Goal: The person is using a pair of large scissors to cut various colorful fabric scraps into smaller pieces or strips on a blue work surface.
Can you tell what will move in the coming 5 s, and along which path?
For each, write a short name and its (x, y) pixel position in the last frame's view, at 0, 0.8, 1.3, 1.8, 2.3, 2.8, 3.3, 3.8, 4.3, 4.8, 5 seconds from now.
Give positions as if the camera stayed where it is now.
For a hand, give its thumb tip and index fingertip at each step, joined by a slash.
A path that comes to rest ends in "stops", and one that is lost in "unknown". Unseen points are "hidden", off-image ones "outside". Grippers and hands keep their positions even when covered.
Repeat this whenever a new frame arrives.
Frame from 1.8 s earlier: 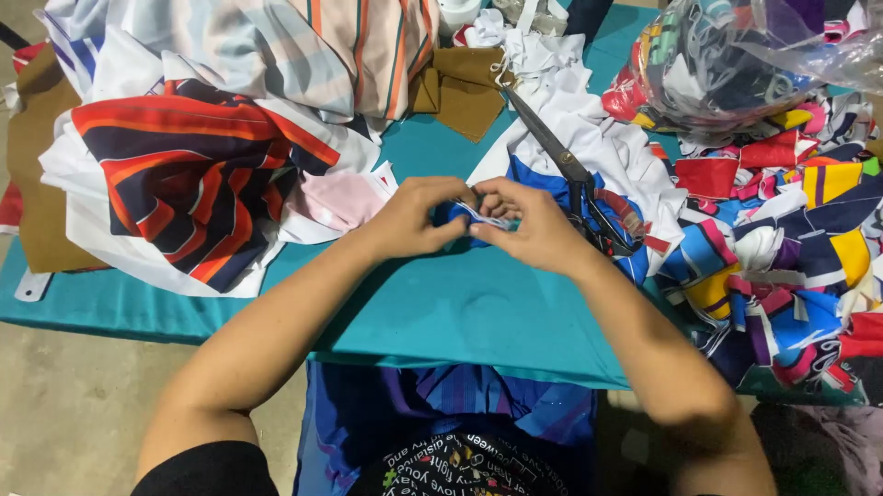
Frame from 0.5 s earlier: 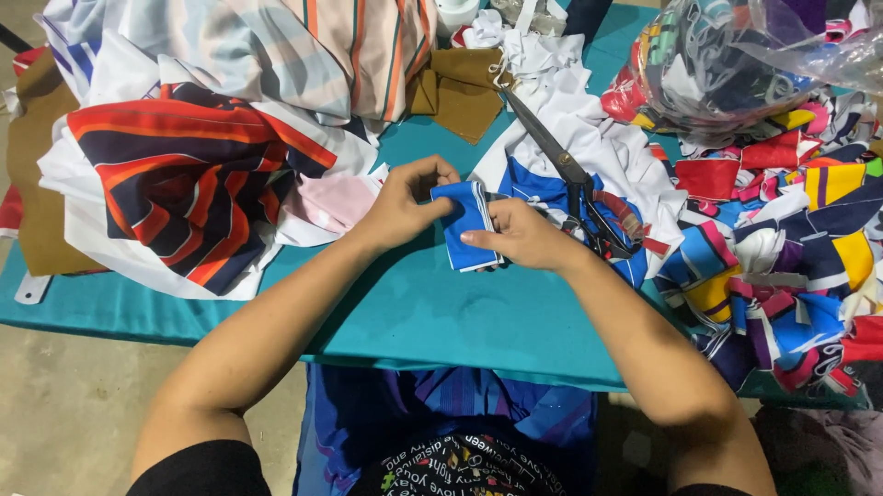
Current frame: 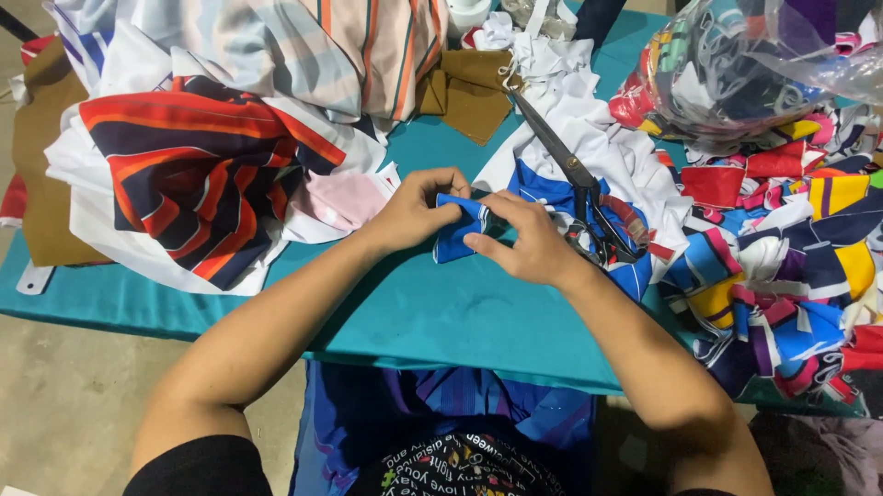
small stack of blue fabric pieces: (459, 227) (512, 200) (512, 217) (494, 180) (484, 178) (499, 189) (501, 196) (496, 204) (505, 199) (502, 193) (502, 191)
left hand: (458, 210)/(468, 205) (511, 183)/(517, 176) (504, 206)/(509, 197) (492, 167)/(495, 157) (483, 163)/(483, 152) (502, 174)/(500, 167) (497, 178)/(497, 162) (494, 172)/(497, 165) (499, 184)/(512, 169) (495, 184)/(501, 170) (497, 188)/(495, 172)
right hand: (463, 235)/(473, 220) (518, 182)/(515, 174) (523, 210)/(518, 198) (542, 177)/(530, 174) (561, 115)/(559, 107) (509, 172)/(506, 178) (516, 178)/(515, 165) (521, 190)/(507, 175) (511, 183)/(509, 172) (511, 190)/(510, 173) (517, 190)/(509, 179)

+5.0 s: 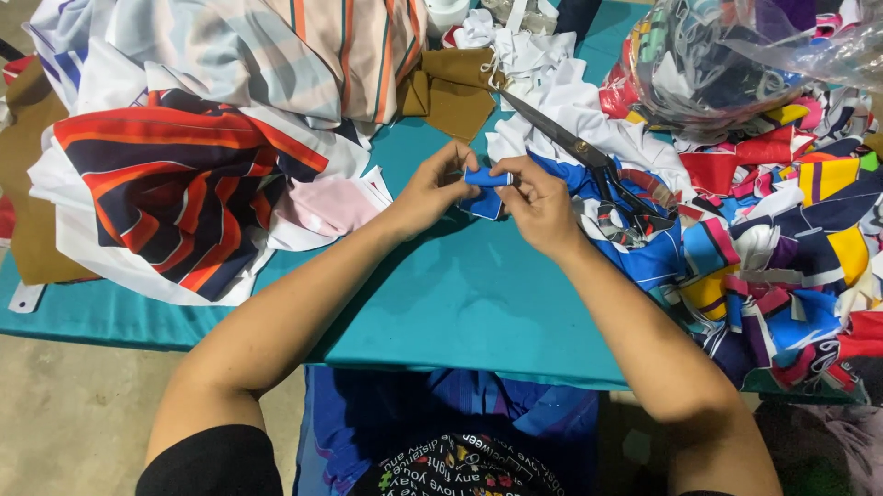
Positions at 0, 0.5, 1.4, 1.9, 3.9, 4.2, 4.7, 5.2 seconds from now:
large black scissors: (588, 153) (588, 153) (588, 153) (588, 153) (588, 153) (588, 153) (583, 151) (601, 140)
left hand: (480, 185)/(477, 170) (482, 188)/(482, 165) (481, 188)/(489, 162) (490, 192)/(487, 166) (499, 215)/(506, 187) (498, 219)/(507, 191) (468, 181)/(450, 224) (512, 207)/(516, 188)
right hand: (501, 187)/(492, 176) (493, 185)/(495, 174) (491, 186)/(488, 168) (495, 185)/(495, 167) (874, 17)/outside (643, 190)/(658, 139) (565, 161)/(585, 140) (581, 145)/(603, 130)

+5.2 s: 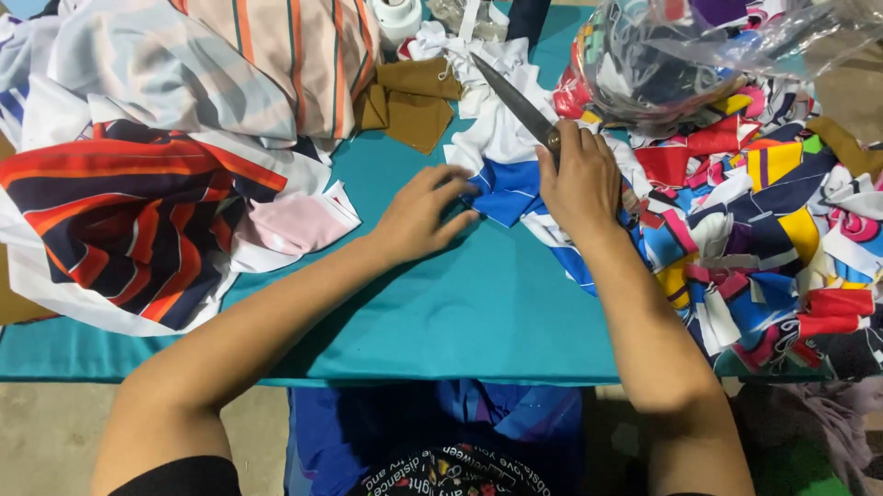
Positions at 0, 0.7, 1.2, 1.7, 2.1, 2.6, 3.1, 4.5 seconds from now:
large black scissors: (553, 141) (567, 150) (560, 167) (564, 160) (564, 145) (553, 163) (557, 172) (557, 172)
white fabric with blue stripe: (521, 176) (486, 184) (478, 182) (478, 179) (469, 191) (455, 187) (453, 186) (463, 176)
left hand: (473, 213)/(477, 193) (354, 177)/(374, 143) (427, 192)/(437, 169) (441, 202)/(440, 203) (363, 124)/(353, 136) (423, 173)/(419, 190) (422, 176)/(417, 149) (436, 181)/(451, 145)
right hand: (538, 147)/(557, 131) (541, 145)/(563, 149) (546, 169)/(546, 113) (559, 167)/(571, 153) (554, 155)/(563, 130) (560, 171)/(585, 144) (479, 194)/(477, 190) (456, 205)/(480, 164)

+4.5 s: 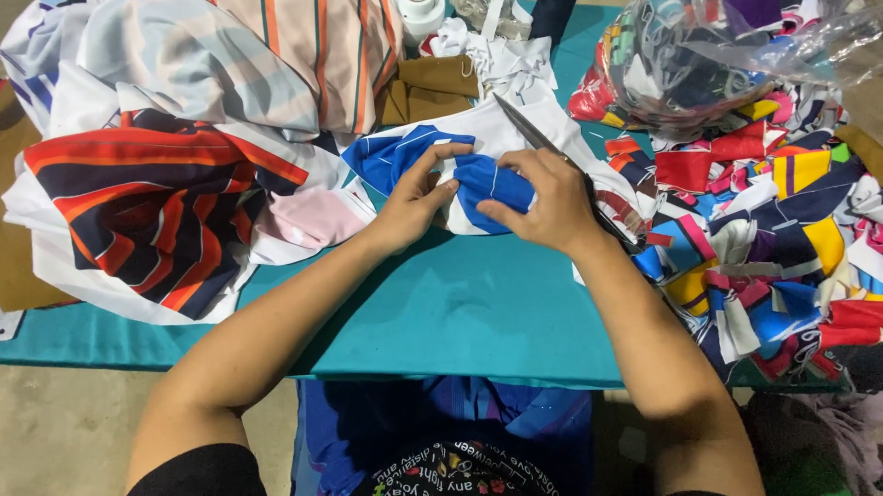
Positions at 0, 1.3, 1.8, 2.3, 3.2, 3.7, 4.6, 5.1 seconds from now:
large black scissors: (577, 176) (593, 120) (528, 181) (547, 165) (535, 175) (572, 147) (552, 189) (621, 188)
white fabric with blue stripe: (490, 176) (484, 185) (478, 178) (479, 172) (486, 166) (480, 167) (477, 166) (502, 228)
left hand: (456, 180)/(472, 145) (453, 238)/(490, 216) (421, 143)/(413, 94) (457, 193)/(439, 185) (409, 142)/(415, 140) (404, 139)/(410, 105) (406, 196)/(440, 146) (413, 415)/(489, 365)
right hand: (475, 205)/(500, 164) (579, 124)/(604, 93) (511, 190)/(520, 168) (538, 174)/(547, 172) (531, 182)/(539, 174) (555, 154)/(574, 154) (534, 213)/(544, 200) (610, 214)/(597, 198)

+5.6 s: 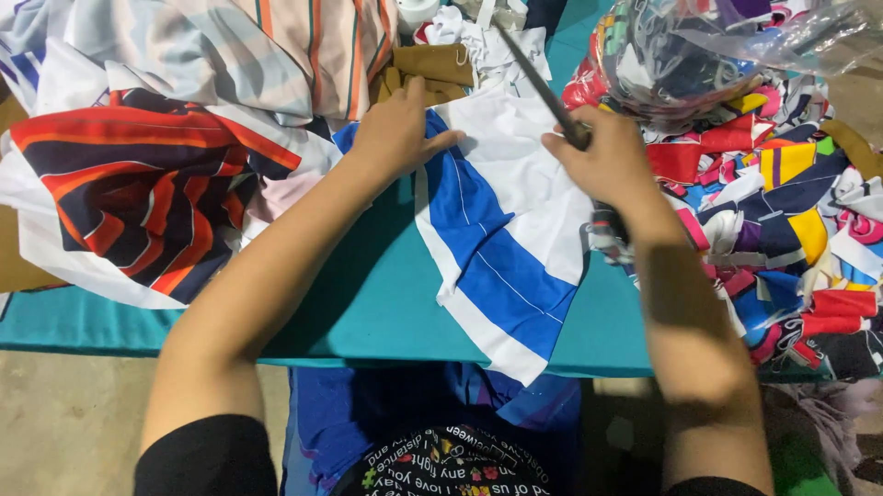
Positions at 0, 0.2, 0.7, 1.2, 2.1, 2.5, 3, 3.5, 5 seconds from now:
large black scissors: (574, 132) (547, 154) (572, 135) (590, 119) (593, 122) (596, 114) (603, 116) (570, 150) (457, 193)
white fabric with blue stripe: (497, 220) (492, 218) (492, 202) (492, 174) (496, 123) (489, 118) (493, 126) (488, 126) (472, 117)
left hand: (465, 137)/(423, 91) (418, 115)/(434, 95) (456, 52)/(477, 37) (510, 121)/(504, 77) (520, 140)/(523, 135) (459, 146)/(480, 122) (540, 218)/(560, 221) (447, 229)/(444, 212) (450, 153)/(458, 186)
right hand: (544, 137)/(557, 136) (528, 160)/(543, 143) (554, 139)/(574, 149) (573, 123)/(593, 119) (580, 124)/(596, 118) (583, 119)/(600, 117) (590, 118)/(607, 113) (548, 157)/(578, 150) (555, 217)/(550, 189)

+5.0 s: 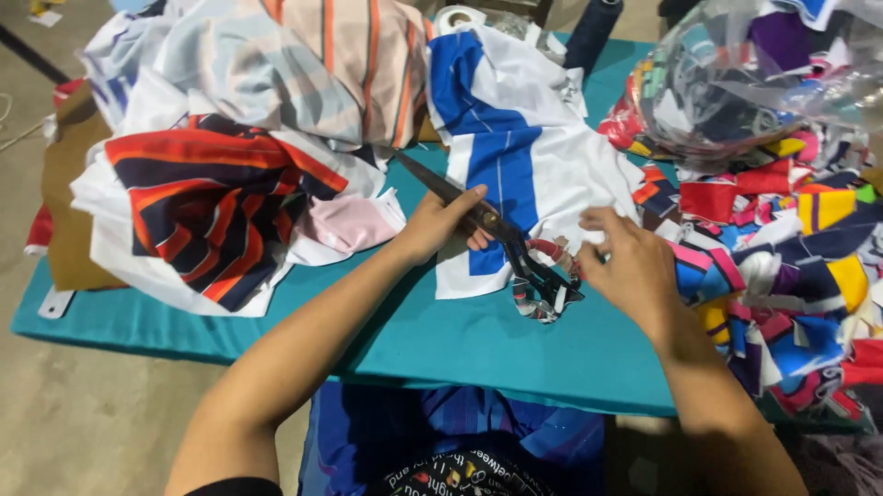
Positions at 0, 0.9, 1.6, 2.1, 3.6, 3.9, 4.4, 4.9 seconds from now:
large black scissors: (493, 222) (497, 225) (573, 190) (628, 218) (587, 167) (602, 165) (603, 161) (620, 161)
left hand: (489, 184)/(493, 215) (487, 198)/(493, 218) (590, 150)/(575, 190) (529, 232)/(537, 209) (498, 182)/(513, 169) (499, 203)/(538, 198) (524, 230)/(545, 228) (527, 215)/(552, 214)
right hand: (587, 250)/(584, 223) (603, 265)/(598, 212) (548, 280)/(568, 231) (643, 290)/(655, 248) (565, 221)/(593, 196) (577, 219)/(604, 195) (577, 217)/(612, 196) (580, 216)/(621, 195)

